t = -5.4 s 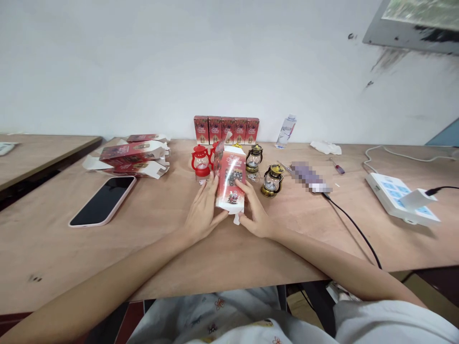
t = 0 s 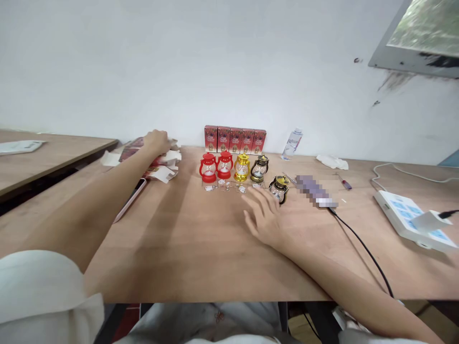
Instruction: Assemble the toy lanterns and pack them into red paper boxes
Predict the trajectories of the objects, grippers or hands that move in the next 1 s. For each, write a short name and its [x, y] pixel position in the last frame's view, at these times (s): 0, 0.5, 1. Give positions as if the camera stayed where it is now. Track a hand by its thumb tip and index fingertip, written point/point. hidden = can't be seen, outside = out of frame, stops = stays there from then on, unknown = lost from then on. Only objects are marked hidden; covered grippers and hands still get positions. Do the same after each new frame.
flattened red paper box: [147, 151] [161, 158] [161, 158]
black and gold toy lantern: [279, 189] [280, 189] [245, 209]
left hand: [186, 142]/[171, 140] [219, 170]/[220, 164] [236, 214]/[242, 207]
right hand: [249, 213]/[243, 197] [264, 194]/[285, 181] [240, 210]/[241, 200]

